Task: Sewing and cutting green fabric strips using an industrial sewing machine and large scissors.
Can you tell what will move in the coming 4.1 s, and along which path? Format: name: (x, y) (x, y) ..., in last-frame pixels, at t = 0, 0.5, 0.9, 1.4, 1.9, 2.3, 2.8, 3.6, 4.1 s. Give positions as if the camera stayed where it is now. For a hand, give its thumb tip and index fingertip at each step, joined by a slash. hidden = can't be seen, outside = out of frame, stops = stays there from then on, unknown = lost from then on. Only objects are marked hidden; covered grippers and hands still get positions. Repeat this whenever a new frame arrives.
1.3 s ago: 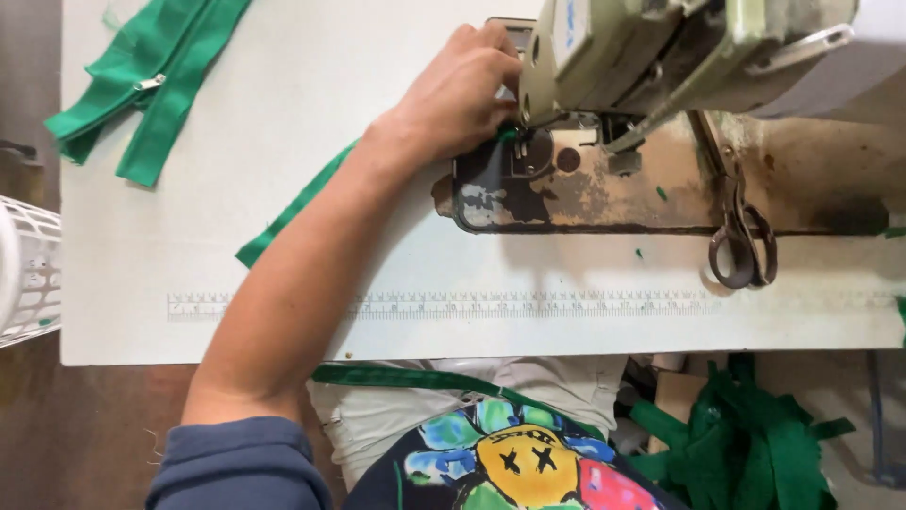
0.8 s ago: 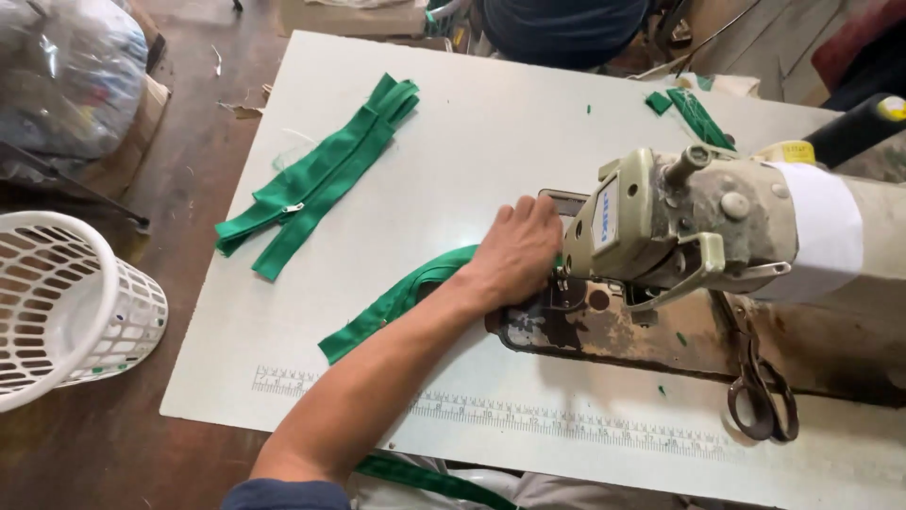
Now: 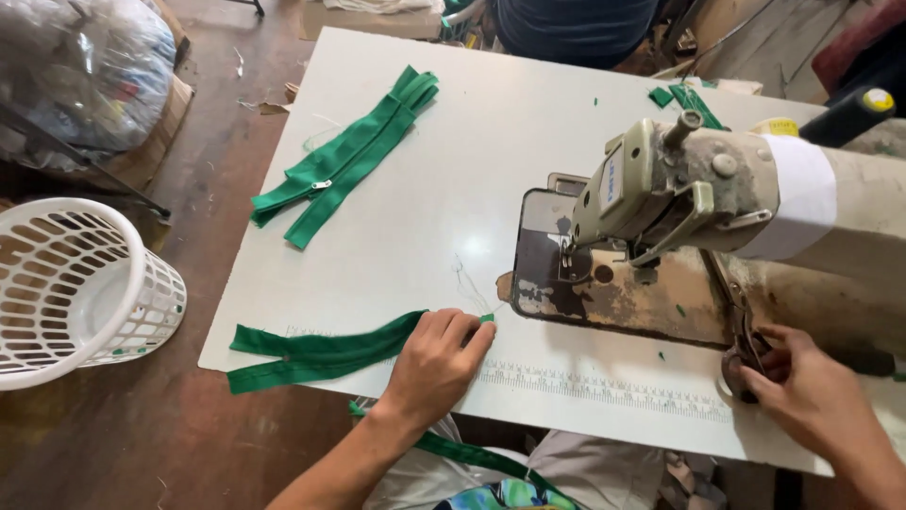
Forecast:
green zipper strip with fabric end tab: (362, 347) (361, 347) (364, 345) (366, 344) (366, 343) (366, 342) (367, 342) (368, 369) (612, 508)
large metal scissors: (739, 326) (681, 402) (654, 383) (642, 360) (664, 352) (639, 394) (635, 402) (762, 346) (812, 334)
left hand: (474, 329)/(483, 329) (480, 351)/(468, 361) (508, 395)/(500, 343) (498, 395)/(492, 366) (501, 400)/(491, 369) (501, 404)/(491, 373) (501, 406)/(491, 371) (502, 418)/(515, 392) (626, 508)/(643, 484)
right hand: (740, 371)/(766, 333) (815, 491)/(736, 427) (767, 415)/(696, 396) (748, 408)/(667, 359) (775, 445)/(699, 356) (762, 479)/(676, 397) (738, 495)/(666, 404) (786, 472)/(768, 409) outside/(627, 459)

